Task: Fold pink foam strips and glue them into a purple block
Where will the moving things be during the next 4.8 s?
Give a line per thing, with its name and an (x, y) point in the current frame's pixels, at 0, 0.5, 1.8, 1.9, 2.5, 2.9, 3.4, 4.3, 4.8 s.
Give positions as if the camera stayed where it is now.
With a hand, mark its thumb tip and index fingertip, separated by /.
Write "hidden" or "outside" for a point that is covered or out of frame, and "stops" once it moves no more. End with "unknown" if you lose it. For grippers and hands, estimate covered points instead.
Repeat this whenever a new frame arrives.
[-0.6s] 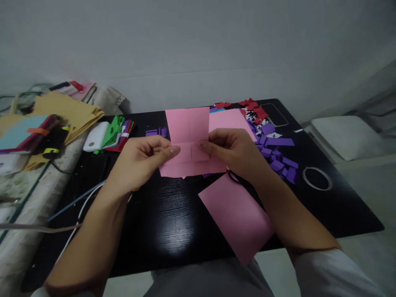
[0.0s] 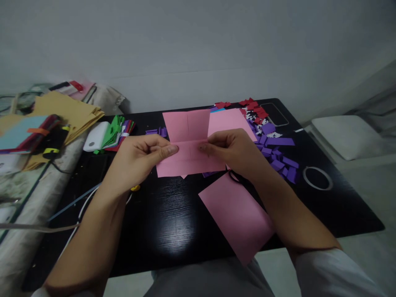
folded pink paper piece: (187, 147) (185, 141) (213, 127) (210, 130) (194, 145) (210, 129) (177, 137) (176, 146) (155, 138)
left hand: (178, 147)/(170, 154) (174, 142)/(168, 150) (166, 150)/(163, 154) (167, 147)/(165, 148) (177, 146)/(177, 150) (169, 140)/(167, 144) (174, 139)/(174, 139) (188, 153)/(182, 144) (170, 141)/(162, 139)
right hand: (194, 147)/(199, 151) (196, 146)/(200, 151) (207, 130)/(209, 137) (204, 132)/(208, 139) (191, 145)/(194, 149) (205, 133)/(206, 137) (197, 140)/(196, 146) (193, 149)/(194, 152) (204, 144)/(205, 147)

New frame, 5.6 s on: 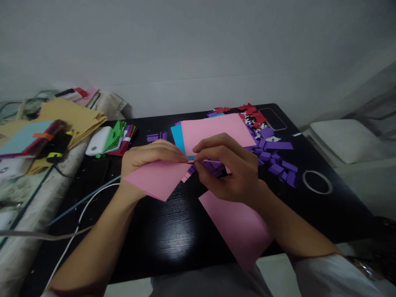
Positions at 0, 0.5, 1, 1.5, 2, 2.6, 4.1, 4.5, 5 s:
folded pink paper piece: (160, 177) (157, 176) (166, 163) (185, 149) (195, 150) (193, 156) (183, 143) (181, 143) (178, 141)
left hand: (182, 168)/(191, 160) (182, 166)/(186, 160) (186, 162)/(184, 159) (191, 155)/(192, 150) (189, 162)/(186, 171) (182, 154)/(186, 153) (186, 156)/(181, 145) (189, 158)/(184, 154) (184, 154)/(185, 151)
right hand: (199, 163)/(196, 167) (197, 162)/(195, 166) (195, 158)/(194, 160) (200, 146)/(207, 141) (195, 148)/(214, 143) (198, 158)/(206, 129) (190, 153)/(191, 148) (189, 153)/(191, 146) (191, 153)/(192, 145)

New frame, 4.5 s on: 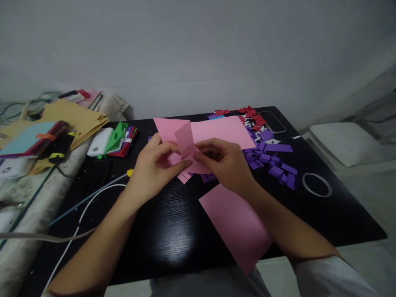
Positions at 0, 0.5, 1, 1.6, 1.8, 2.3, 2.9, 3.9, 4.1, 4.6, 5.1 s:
folded pink paper piece: (182, 145) (179, 143) (178, 145) (185, 145) (191, 146) (181, 147) (180, 148) (185, 144) (186, 147) (182, 150) (188, 145)
left hand: (190, 159)/(185, 156) (185, 155)/(186, 153) (189, 158)/(192, 154) (189, 162)/(194, 157) (190, 164)/(197, 157) (182, 155)/(187, 147) (181, 155)/(185, 150) (178, 147)/(153, 126) (179, 150)/(161, 129) (175, 143)/(156, 133) (181, 151)/(167, 137)
right hand: (190, 154)/(192, 148) (192, 155)/(193, 146) (191, 154)/(193, 147) (183, 160)/(191, 142) (189, 155)/(193, 147) (189, 158)/(190, 143) (191, 156)/(189, 145) (193, 150)/(210, 127) (213, 133)/(218, 112) (202, 167)/(192, 144) (205, 150)/(198, 136)

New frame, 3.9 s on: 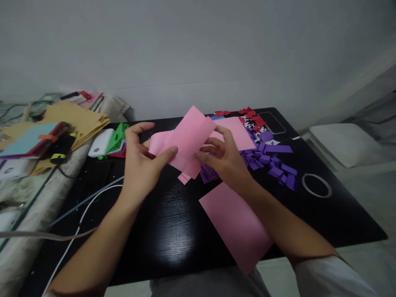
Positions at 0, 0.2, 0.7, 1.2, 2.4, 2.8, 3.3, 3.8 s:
folded pink paper piece: (186, 144) (187, 148) (183, 151) (188, 146) (197, 167) (198, 170) (190, 169) (183, 170)
left hand: (178, 148)/(154, 127) (180, 151)/(162, 130) (176, 144)/(157, 134) (182, 152)/(167, 137) (183, 161)/(191, 158) (182, 160)/(192, 158) (187, 164)/(190, 156) (184, 164)/(189, 157)
right hand: (194, 151)/(210, 128) (213, 134)/(218, 114) (202, 168)/(193, 145) (205, 151)/(198, 137) (194, 151)/(196, 149) (195, 148)/(200, 156) (195, 150)/(201, 159) (193, 150)/(201, 161)

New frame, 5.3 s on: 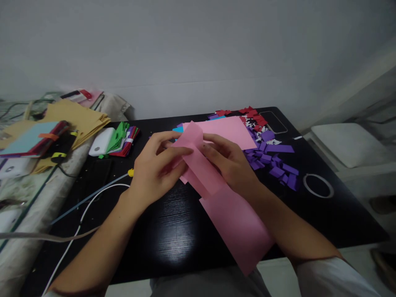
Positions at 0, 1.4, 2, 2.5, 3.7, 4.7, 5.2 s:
folded pink paper piece: (198, 161) (193, 163) (197, 167) (195, 169) (192, 176) (192, 171) (192, 172)
left hand: (184, 158)/(191, 152) (187, 163)/(189, 158) (186, 158)/(189, 157) (185, 158)/(187, 157) (186, 162)/(185, 158) stops
right hand: (197, 146)/(192, 136) (192, 162)/(191, 160) (198, 147)/(202, 144) (199, 157)/(199, 155) (201, 170)/(182, 163) (203, 164)/(192, 159) (200, 166)/(190, 158)

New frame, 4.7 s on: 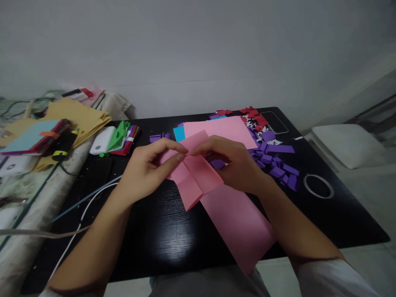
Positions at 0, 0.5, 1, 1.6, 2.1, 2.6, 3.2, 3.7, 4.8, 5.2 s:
folded pink paper piece: (193, 170) (192, 171) (192, 174) (192, 175) (190, 175) (189, 176) (187, 177) (187, 180) (183, 188) (183, 191)
left hand: (183, 156)/(186, 153) (185, 156)/(186, 154) (182, 159)/(187, 157) (183, 164)/(188, 164) (188, 163)/(174, 146) (185, 161)/(180, 146) (186, 164)/(184, 148) (190, 168)/(187, 153) (187, 174)/(190, 154) (188, 176)/(192, 156)
right hand: (203, 163)/(192, 158) (200, 165)/(191, 157) (202, 169)/(192, 158) (203, 169)/(193, 157) (204, 166)/(194, 159) (204, 165)/(193, 160) (201, 166)/(191, 162) (202, 169)/(192, 162) (196, 173)/(186, 170) (198, 173)/(183, 174)

